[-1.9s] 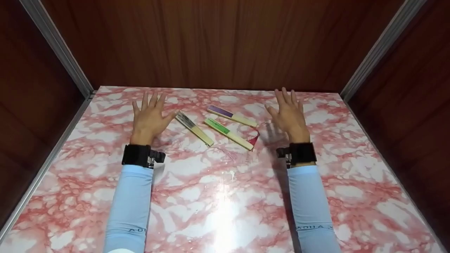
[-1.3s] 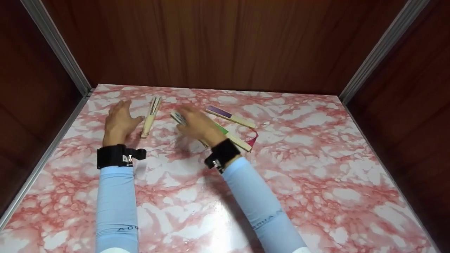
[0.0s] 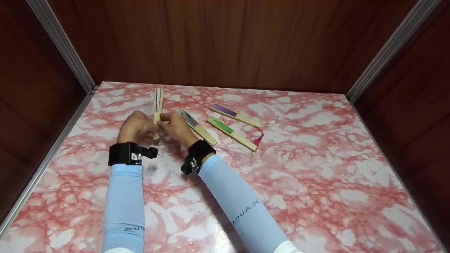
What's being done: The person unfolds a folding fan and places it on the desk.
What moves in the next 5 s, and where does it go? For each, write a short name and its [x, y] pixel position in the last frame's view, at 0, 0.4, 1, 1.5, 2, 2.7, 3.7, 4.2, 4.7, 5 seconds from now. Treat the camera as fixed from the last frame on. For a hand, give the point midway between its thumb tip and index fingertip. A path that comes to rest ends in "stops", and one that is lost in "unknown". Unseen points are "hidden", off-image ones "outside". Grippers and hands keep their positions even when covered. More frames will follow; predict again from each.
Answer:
white folding fan with red blossoms: [158, 109] [168, 92] [209, 86] [229, 82] [231, 83] [228, 86] [227, 82] [225, 77] [225, 74] [224, 72]
left hand: [161, 127] [176, 113] [214, 107] [228, 96] [228, 99] [226, 102] [225, 101] [221, 99] [220, 98] [218, 96]
right hand: [162, 116] [174, 105] [213, 102] [230, 97] [230, 99] [229, 102] [231, 103] [235, 98] [237, 97] [238, 95]

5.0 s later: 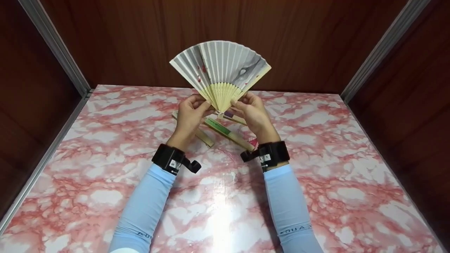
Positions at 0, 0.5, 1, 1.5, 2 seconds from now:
white folding fan with red blossoms: [221, 73] [220, 71] [218, 68] [213, 62] [212, 62]
left hand: [215, 97] [213, 97] [210, 95] [201, 92] [209, 94]

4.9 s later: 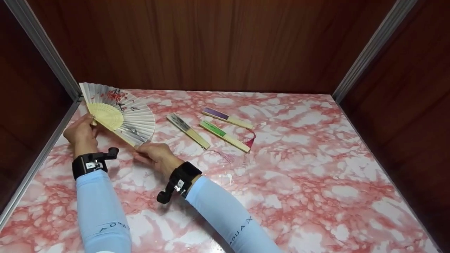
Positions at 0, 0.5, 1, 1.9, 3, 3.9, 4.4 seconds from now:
right hand: [139, 146] [135, 147] [135, 148] [178, 118] [210, 106] [204, 141] [205, 143]

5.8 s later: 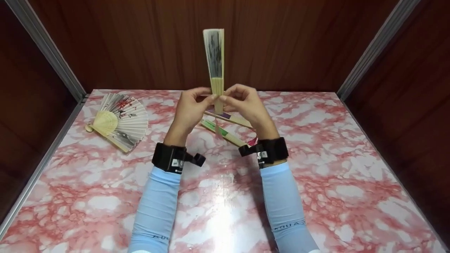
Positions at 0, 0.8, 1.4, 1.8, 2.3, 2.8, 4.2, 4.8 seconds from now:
gray folding fan with flowers and birds: [216, 72] [221, 78] [220, 78] [220, 77] [219, 75] [218, 71] [216, 65] [214, 61]
left hand: [220, 92] [221, 95] [222, 95] [221, 95] [220, 94] [218, 93] [214, 91] [210, 87]
right hand: [224, 97] [224, 97] [225, 97] [225, 97] [227, 95] [230, 93] [235, 89] [236, 86]

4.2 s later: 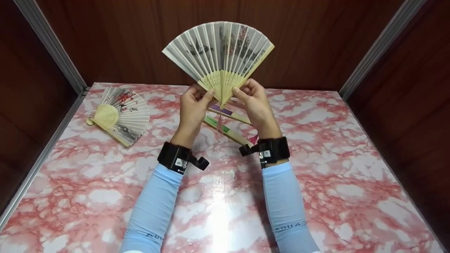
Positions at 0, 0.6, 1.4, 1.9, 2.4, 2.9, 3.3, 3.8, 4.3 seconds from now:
gray folding fan with flowers and birds: [220, 60] [218, 56] [215, 48] [215, 48] [214, 47] [211, 47] [198, 46] [190, 60] [176, 79]
left hand: [217, 87] [213, 83] [204, 80] [221, 85] [217, 85] [212, 80] [194, 75] [164, 72] [149, 76]
right hand: [238, 85] [239, 82] [240, 78] [240, 80] [237, 80] [243, 76] [257, 76] [224, 110] [196, 131]

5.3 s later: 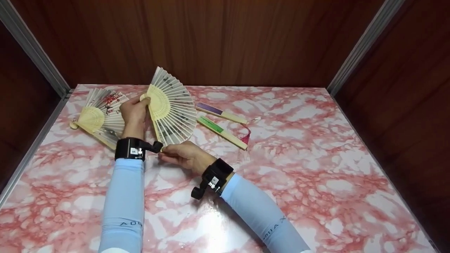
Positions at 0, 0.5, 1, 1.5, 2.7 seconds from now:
gray folding fan with flowers and birds: [169, 105] [176, 110] [175, 118] stops
left hand: [151, 94] [158, 100] [155, 108] [152, 110] [155, 76]
right hand: [166, 148] [171, 148] [170, 150] [170, 150] [219, 103]

